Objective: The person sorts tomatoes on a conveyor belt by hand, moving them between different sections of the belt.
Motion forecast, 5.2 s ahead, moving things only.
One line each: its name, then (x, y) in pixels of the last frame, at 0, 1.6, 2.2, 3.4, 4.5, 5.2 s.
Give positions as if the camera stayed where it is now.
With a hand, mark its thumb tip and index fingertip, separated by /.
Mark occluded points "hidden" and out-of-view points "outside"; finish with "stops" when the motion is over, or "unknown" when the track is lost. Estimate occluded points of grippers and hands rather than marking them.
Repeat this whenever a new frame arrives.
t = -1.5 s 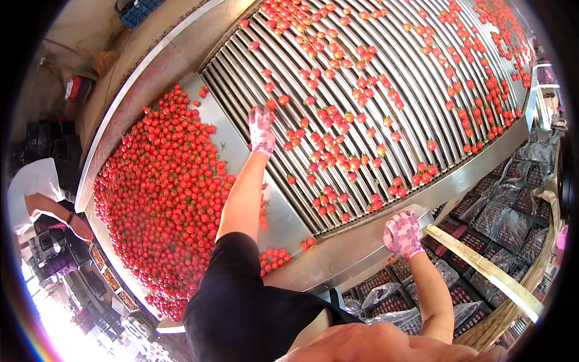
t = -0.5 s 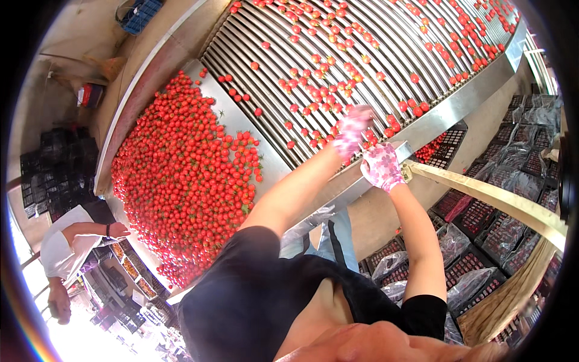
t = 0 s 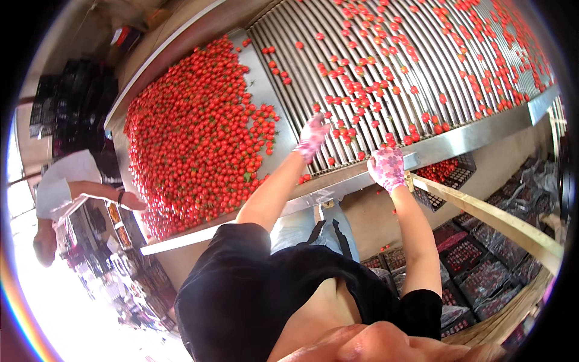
left hand: (346, 129)/(338, 117) (281, 102)/(271, 85) (309, 87)/(307, 80) (317, 67)/(313, 59) (336, 102)/(333, 93) (340, 108)/(337, 106)
right hand: (382, 161)/(386, 162) (392, 176)/(392, 170) stops

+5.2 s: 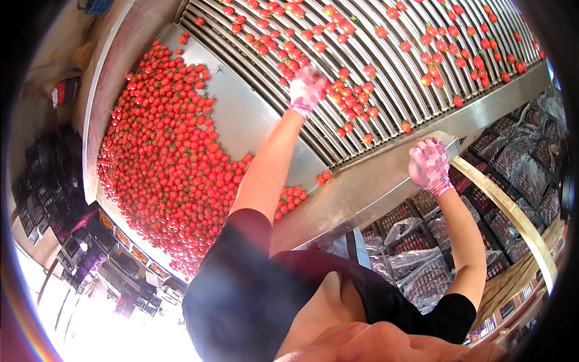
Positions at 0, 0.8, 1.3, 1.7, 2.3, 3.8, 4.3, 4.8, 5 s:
small handful of red tomatoes: hidden hidden hidden (379, 130) (474, 171) hidden hidden hidden hidden
left hand: (324, 80)/(319, 78) (357, 109)/(353, 108) (319, 78)/(306, 73) (370, 115)/(370, 112) (437, 224)/(450, 205) (286, 157)/(285, 140) (288, 147)/(272, 135) (288, 103)/(287, 83) (269, 126)/(254, 114)
right hand: (416, 159)/(416, 154) (411, 151)/(414, 151) (406, 151)/(410, 150) (399, 144)/(401, 135) (490, 180)/(487, 168) (396, 157)/(400, 155) (394, 160)/(397, 156) (389, 159)/(392, 155) (397, 162)/(400, 158)

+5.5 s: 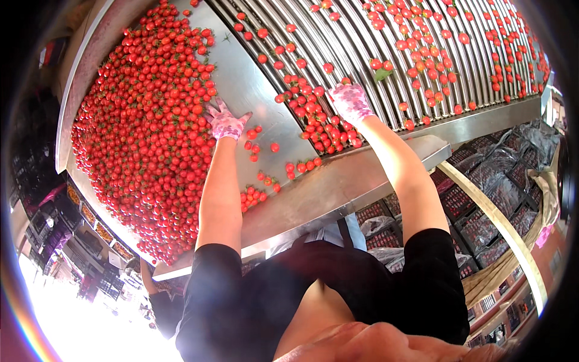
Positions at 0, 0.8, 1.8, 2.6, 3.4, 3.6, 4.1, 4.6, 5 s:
left hand: (251, 114)/(217, 96) (249, 112)/(222, 93) (314, 74)/(317, 60) (222, 100)/(199, 90) (227, 105)/(207, 96) (225, 100)/(205, 93) (224, 100)/(205, 95) (215, 98)/(194, 91) (224, 108)/(202, 97)
right hand: (339, 97)/(337, 95) (389, 127)/(387, 120) (463, 195)/(464, 188) (338, 132)/(322, 123) (224, 94)/(214, 87) (219, 42)/(225, 32) (230, 37)/(229, 36) (357, 187)/(350, 182) (448, 198)/(447, 193)

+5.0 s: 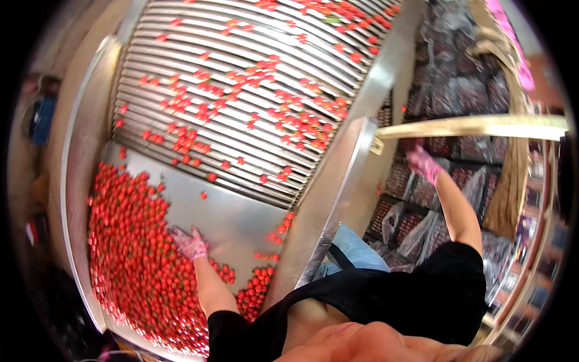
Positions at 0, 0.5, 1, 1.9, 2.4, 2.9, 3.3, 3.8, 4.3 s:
cluster of red cherry tomatoes: hidden (140, 196) (127, 151) (128, 131) hidden hidden hidden hidden hidden
left hand: (190, 227)/(170, 228) (174, 234)/(166, 244) (182, 230)/(170, 238) (183, 238)/(171, 246) (181, 237)/(170, 245) (180, 239)/(168, 247) (180, 233)/(168, 239) (179, 235)/(166, 243) (176, 230)/(166, 238)
right hand: (407, 154)/(405, 150) (249, 223)/(232, 216) (134, 181)/(127, 172) (121, 138)/(112, 130) (153, 137)/(149, 136) (137, 128)/(137, 124) (132, 126)/(127, 122) (240, 164)/(230, 170) (332, 167)/(327, 161)

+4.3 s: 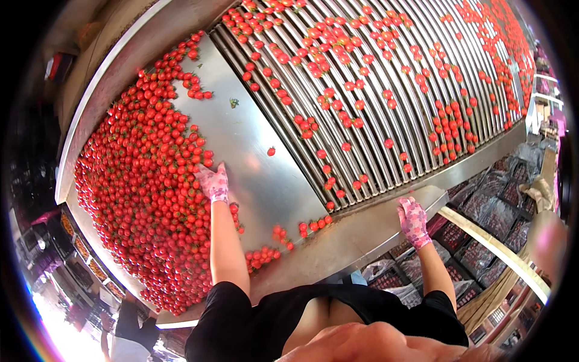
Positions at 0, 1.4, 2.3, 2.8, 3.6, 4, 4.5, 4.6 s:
left hand: (220, 162)/(202, 161) (382, 74)/(382, 50) (361, 12)/outside (368, 69)/(370, 59) (318, 167)/(319, 158) (318, 155)/(314, 145) (246, 146)/(243, 137) (249, 149)/(244, 139)
right hand: (399, 208)/(399, 201) (397, 213)/(397, 206) (397, 218)/(398, 209) (398, 217)/(398, 211) (392, 203)/(393, 200) (361, 169)/(357, 166) (311, 6)/(306, 3) outside

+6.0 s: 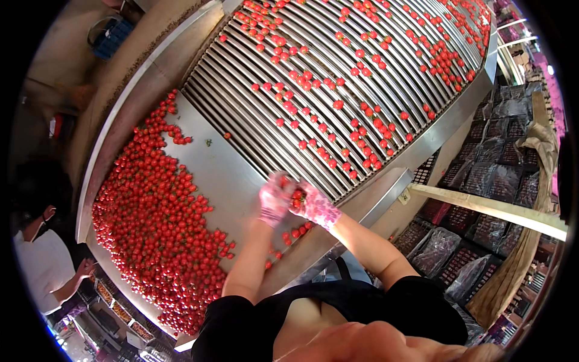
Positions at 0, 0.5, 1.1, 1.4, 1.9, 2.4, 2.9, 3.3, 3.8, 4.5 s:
handful of red tomatoes with stems: (297, 195) (340, 205) (412, 218) hidden hidden hidden hidden hidden hidden hidden
cluster of red cherry tomatoes: hidden hidden hidden (268, 265) (268, 265) (288, 216) hidden hidden hidden hidden
left hand: (291, 183)/(286, 175) (341, 208)/(338, 194) (292, 247)/(282, 231) (264, 264)/(247, 255) (252, 277)/(227, 259) (282, 197)/(292, 190) (281, 258)/(281, 239) (302, 201)/(314, 197) (279, 183)/(268, 163) (265, 139)/(249, 125)
right hand: (299, 181)/(292, 185) (353, 194)/(342, 194) (424, 209)/(413, 206) (454, 186)/(450, 186) (374, 185)/(375, 177) (344, 127)/(348, 113) (357, 96)/(353, 90) (376, 179)/(371, 173) (381, 191)/(379, 184) (381, 191)/(379, 185)

